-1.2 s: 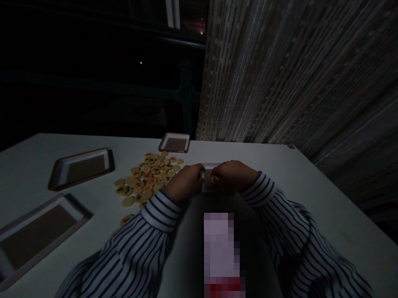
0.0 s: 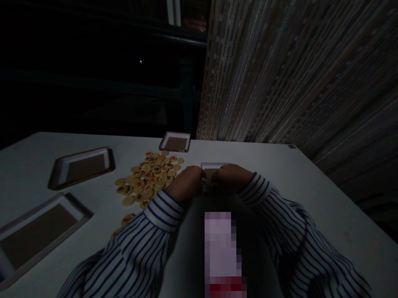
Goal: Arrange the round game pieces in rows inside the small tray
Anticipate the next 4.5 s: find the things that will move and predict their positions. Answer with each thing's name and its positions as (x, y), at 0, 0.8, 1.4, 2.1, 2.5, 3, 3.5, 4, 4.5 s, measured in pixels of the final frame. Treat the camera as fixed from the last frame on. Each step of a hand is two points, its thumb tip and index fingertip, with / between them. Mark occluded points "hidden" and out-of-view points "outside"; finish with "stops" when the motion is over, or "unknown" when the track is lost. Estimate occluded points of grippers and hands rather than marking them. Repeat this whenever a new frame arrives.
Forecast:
left hand: (203, 182)/(206, 180) (202, 182)/(206, 181) (202, 183)/(207, 181) (202, 183)/(206, 180) (202, 178)/(206, 179) (194, 164)/(195, 159) (171, 149)/(170, 148) (171, 172)/(175, 170) (169, 184)/(177, 177)
right hand: (215, 187)/(215, 186) (216, 187)/(214, 185) (215, 188)/(213, 186) (215, 188)/(212, 185) (221, 181)/(217, 181) (226, 165)/(219, 165) (221, 157)/(218, 156) (204, 151)/(201, 152) (197, 169)/(196, 168)

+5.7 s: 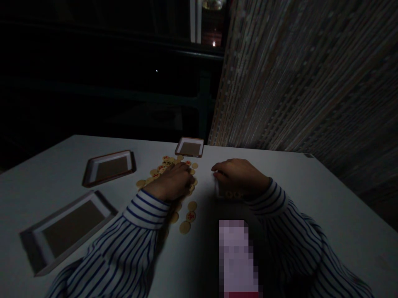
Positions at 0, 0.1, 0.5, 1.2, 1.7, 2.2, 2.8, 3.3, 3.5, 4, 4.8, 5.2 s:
round wooden chess piece with dark character: hidden hidden (198, 176) (206, 164) (211, 169) (214, 174) (217, 174) (220, 174) (220, 174) (220, 173) (225, 177) (224, 183)
right hand: (216, 174)/(213, 171) (217, 174)/(213, 171) (219, 171)/(215, 168) (227, 167)/(222, 163) (233, 172)/(227, 168) (229, 174)/(223, 171) (226, 177)/(221, 170) (224, 178)/(218, 170) (224, 178)/(218, 170) (222, 179)/(218, 170) (229, 181)/(225, 175) (227, 186)/(224, 184)

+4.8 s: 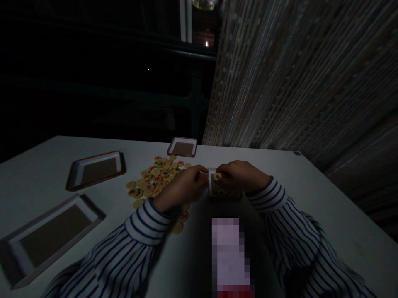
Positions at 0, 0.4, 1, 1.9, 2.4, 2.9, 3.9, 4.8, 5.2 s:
round wooden chess piece with dark character: (218, 176) (216, 182) hidden hidden hidden hidden hidden (215, 193) (215, 193)
left hand: (207, 179)/(208, 174) (205, 182)/(208, 179) (204, 185)/(208, 182) (204, 185)/(208, 183) (204, 186)/(208, 184) (204, 187)/(207, 184) (204, 187)/(208, 185) (203, 186)/(206, 186) (203, 174)/(203, 177)
right hand: (221, 180)/(217, 174) (220, 185)/(217, 184) (214, 191)/(217, 192) (214, 191)/(215, 190) (214, 191)/(216, 190) (214, 192)/(216, 191) (214, 192)/(218, 191) (226, 177)/(224, 179) (225, 170)/(222, 170)

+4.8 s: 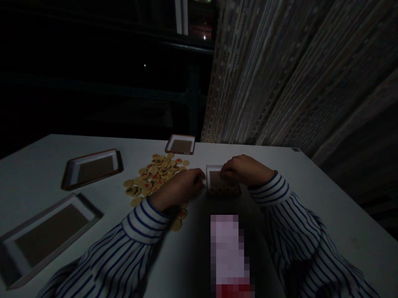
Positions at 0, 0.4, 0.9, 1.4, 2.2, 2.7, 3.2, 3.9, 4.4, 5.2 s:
left hand: (202, 183)/(205, 183) (201, 171)/(202, 175) (192, 159)/(190, 162) (183, 154)/(182, 155) (144, 152)/(144, 152) (120, 185)/(126, 181) (137, 205)/(145, 199) (133, 204)/(140, 192) (136, 202)/(140, 190) (120, 204)/(127, 198)
right hand: (225, 174)/(223, 176) (223, 167)/(221, 167) (222, 165)/(219, 164) (220, 166)/(217, 165) (213, 173)/(210, 173) (205, 182)/(204, 185) unknown

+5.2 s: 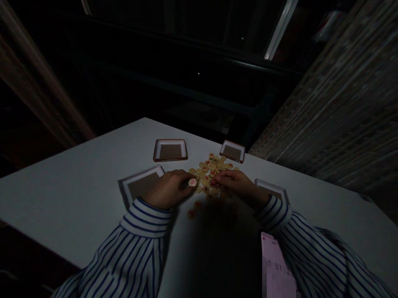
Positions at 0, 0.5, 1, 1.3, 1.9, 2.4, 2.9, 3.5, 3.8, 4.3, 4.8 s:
round wooden chess piece with red character: (193, 182) (189, 192) (190, 193) (190, 192) hidden hidden hidden hidden hidden hidden hidden
left hand: (194, 184)/(195, 181) (191, 191)/(187, 194) (191, 193)/(188, 196) (191, 194)/(190, 193) (213, 196)/(216, 187) (215, 201)/(219, 193) (202, 186)/(205, 183) stops
right hand: (214, 178)/(212, 182) (219, 196)/(217, 194) (216, 205)/(216, 207) (217, 204)/(218, 208) (222, 190)/(219, 193) (219, 197)/(218, 196) (212, 206)/(209, 208) (211, 209)/(210, 211) (215, 199)/(214, 197) (210, 199)/(211, 195) (211, 201)/(210, 192)

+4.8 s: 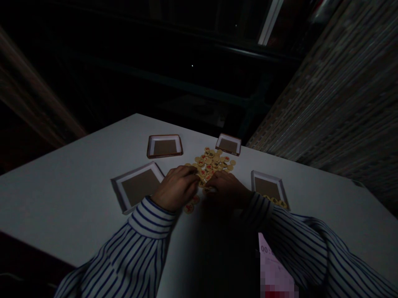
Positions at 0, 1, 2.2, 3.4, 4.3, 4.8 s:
round wooden chess piece with dark character: hidden (210, 181) (248, 181) (255, 182) (257, 181) (258, 180)
left hand: (196, 183)/(201, 180) (205, 178)/(206, 170) (252, 181)/(244, 176) (258, 183)/(253, 177) (258, 185)/(251, 179) (259, 185)/(253, 181)
right hand: (208, 195)/(206, 187) (211, 185)/(211, 179) (268, 180)/(262, 173) (263, 183)/(256, 180) (258, 189)/(252, 179) (260, 185)/(254, 175)

